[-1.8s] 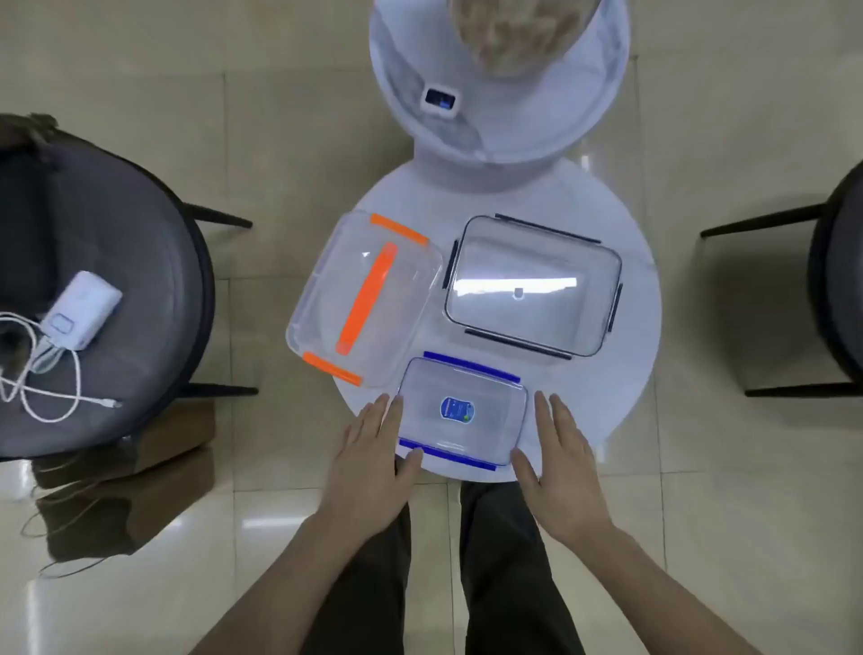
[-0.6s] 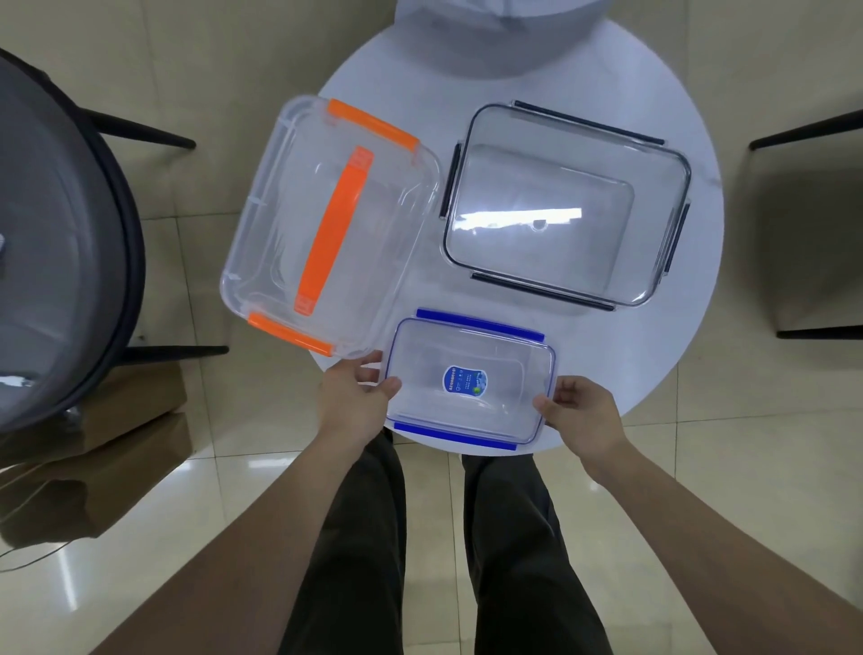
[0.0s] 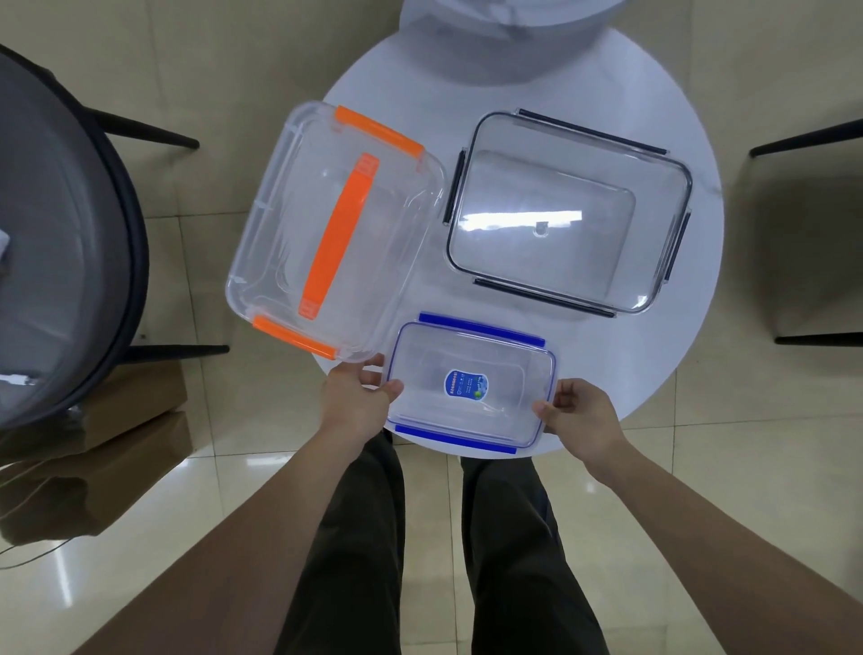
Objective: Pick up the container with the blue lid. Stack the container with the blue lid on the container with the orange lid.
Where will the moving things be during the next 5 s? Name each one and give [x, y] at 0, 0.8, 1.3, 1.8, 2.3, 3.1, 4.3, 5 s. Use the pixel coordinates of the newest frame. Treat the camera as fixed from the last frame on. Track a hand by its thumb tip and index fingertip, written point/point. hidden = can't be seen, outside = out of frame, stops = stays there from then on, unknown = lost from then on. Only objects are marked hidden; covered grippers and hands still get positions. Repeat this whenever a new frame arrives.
clear container with blue lid clips: [469, 384] [490, 415] [493, 419] [440, 395] [354, 302] [299, 224] [293, 224] [298, 218]
left hand: [403, 372]/[384, 358] [409, 412]/[390, 392] [393, 419]/[382, 396] [352, 412]/[330, 384] [287, 384]/[269, 362] [304, 334]/[293, 335] [250, 308]/[246, 319] [251, 304]/[250, 314]
right hand: [531, 402]/[543, 394] [564, 426]/[571, 417] [608, 429]/[601, 420] [574, 397]/[567, 372] [458, 301]/[507, 254] [363, 277]/[380, 251] [356, 275]/[380, 248] [362, 269]/[392, 245]

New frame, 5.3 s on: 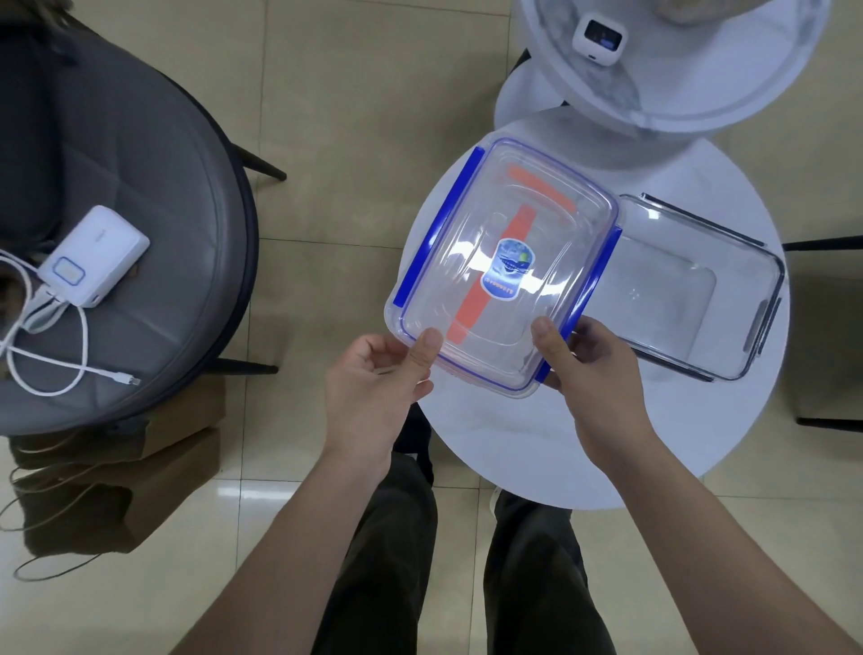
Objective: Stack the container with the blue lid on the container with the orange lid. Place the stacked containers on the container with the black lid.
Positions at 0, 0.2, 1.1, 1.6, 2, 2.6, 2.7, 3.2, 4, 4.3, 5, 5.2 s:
clear container with blue lid clips: [507, 266] [507, 266] [505, 268] [504, 268] [504, 266] [502, 262] [498, 261] [490, 251] [776, 232] [844, 246] stops
clear container with orange handle and clips: [491, 273] [491, 273] [491, 273] [492, 271] [492, 271] [489, 266] [487, 266] [480, 258] [734, 237] [800, 250] [813, 251] [813, 252]
left hand: [437, 335]/[414, 345] [412, 337]/[400, 346] [461, 347]/[423, 328] [470, 339]/[440, 321] [470, 339]/[440, 321] [461, 331]/[432, 319] [456, 330]/[432, 320] [458, 334]/[418, 317] [741, 319]/[639, 299] [826, 333]/[713, 314] [839, 325]/[694, 310] [851, 325]/[694, 309]
right hand: [542, 322]/[544, 310] [569, 309]/[560, 312] [580, 191]/[564, 199] [570, 199]/[557, 204] [569, 201]/[559, 203] [570, 201]/[562, 204] [568, 198]/[559, 204] [568, 180]/[558, 188] outside/[842, 166] outside outside outside

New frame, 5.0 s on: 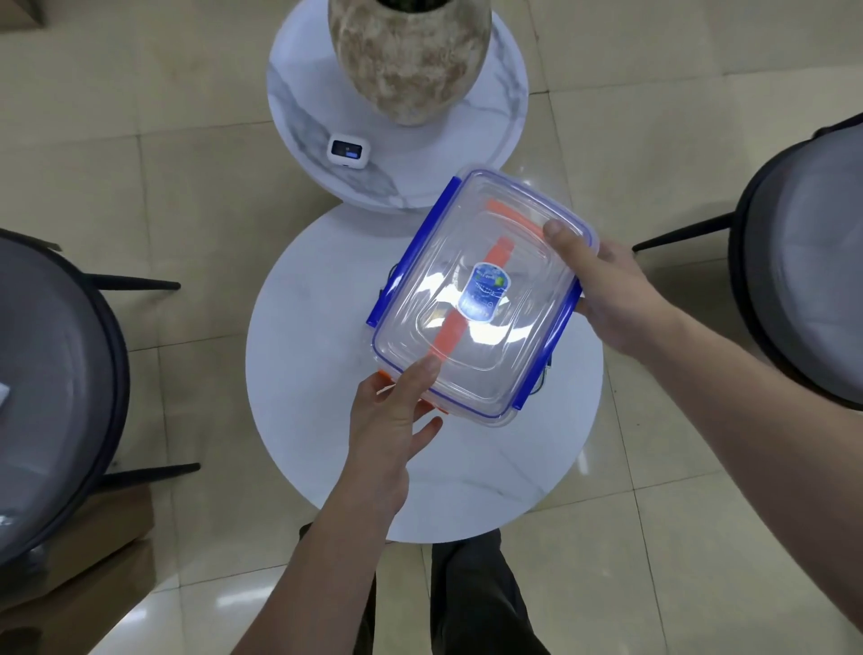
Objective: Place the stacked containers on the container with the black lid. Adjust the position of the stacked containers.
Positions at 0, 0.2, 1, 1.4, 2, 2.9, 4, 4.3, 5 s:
clear container with orange handle and clips: [475, 298] [474, 299] [477, 297] [480, 298] [472, 315] [475, 320] stops
left hand: [440, 366]/[412, 360] [443, 366]/[412, 359] [409, 307]/[404, 319] [408, 270]/[398, 292] [407, 246]/[407, 278] [391, 335]/[376, 334] [391, 334]/[380, 339] [376, 346]/[369, 335] [363, 345]/[376, 346]
right hand: [547, 226]/[534, 230] [546, 227]/[533, 228] [569, 268]/[573, 263] [568, 299]/[571, 305] [562, 360]/[560, 349] [567, 365]/[551, 361] [566, 365]/[554, 361] [583, 365]/[551, 365] [577, 395]/[553, 381]

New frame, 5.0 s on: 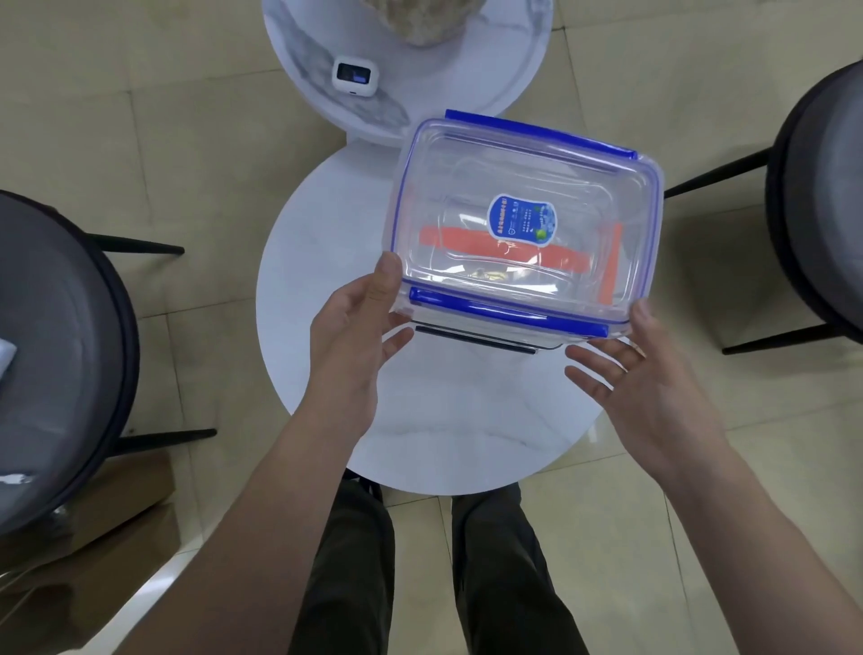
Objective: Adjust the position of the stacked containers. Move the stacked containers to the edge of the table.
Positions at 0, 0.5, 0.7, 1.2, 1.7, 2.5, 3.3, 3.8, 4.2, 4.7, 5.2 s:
clear container with blue lid clips: [526, 224] [527, 220] [528, 217] [528, 217] [530, 210] [541, 194] [611, 156] [655, 142] [676, 125] [669, 103] [666, 99]
clear container with orange handle and clips: [506, 249] [507, 245] [506, 246] [506, 246] [506, 243] [516, 229] [571, 189] [602, 171] [620, 157] [618, 147] [614, 147]
clear container with black lid clips: [489, 284] [489, 284] [489, 284] [489, 284] [486, 285] [498, 271] [535, 226] [556, 207] [569, 189] [567, 179] [566, 177]
left hand: [389, 259]/[399, 273] [388, 253]/[400, 269] [350, 251]/[387, 279] [409, 315]/[406, 327] [408, 305]/[394, 315] [417, 286]/[409, 296] [448, 230]/[438, 239] [468, 202]/[459, 208] [483, 181]/[472, 186] [481, 165]/[469, 172] [486, 159]/[471, 169]
right hand: [635, 306]/[595, 307] [639, 300]/[599, 301] [656, 301]/[599, 317] [549, 346]/[550, 352] [546, 342]/[546, 349] [548, 334]/[550, 340] [566, 308]/[565, 313] [571, 298]/[567, 309] [575, 287]/[570, 297] [568, 276]/[562, 284] [566, 276]/[559, 291]

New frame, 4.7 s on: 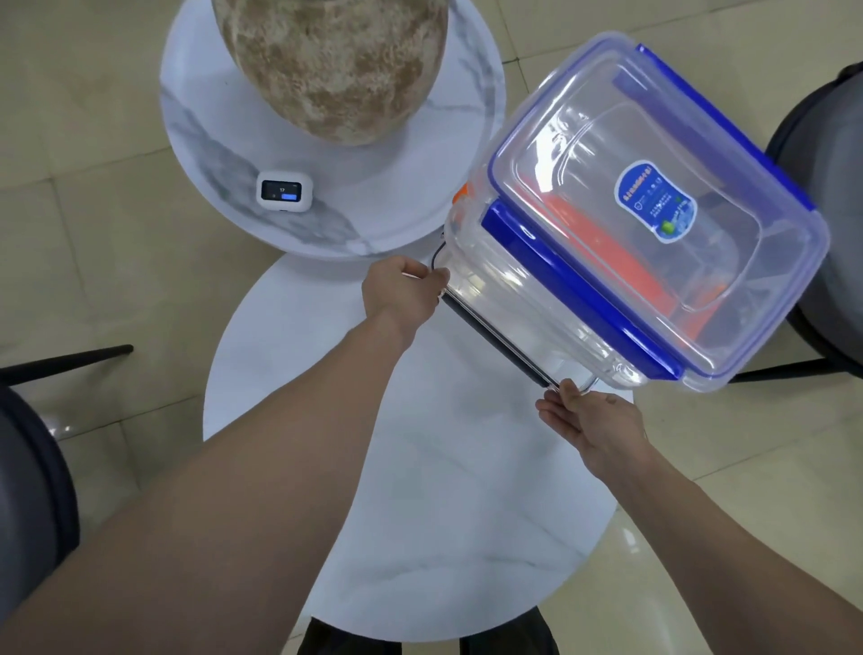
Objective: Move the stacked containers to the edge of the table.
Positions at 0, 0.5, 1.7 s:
clear container with blue lid clips: [657, 212] [652, 205] [642, 196]
left hand: [445, 269]/[431, 278] [449, 265]/[433, 276] [414, 325]/[419, 333]
right hand: [559, 386]/[553, 395] [557, 385]/[551, 399] [545, 409]/[530, 433]

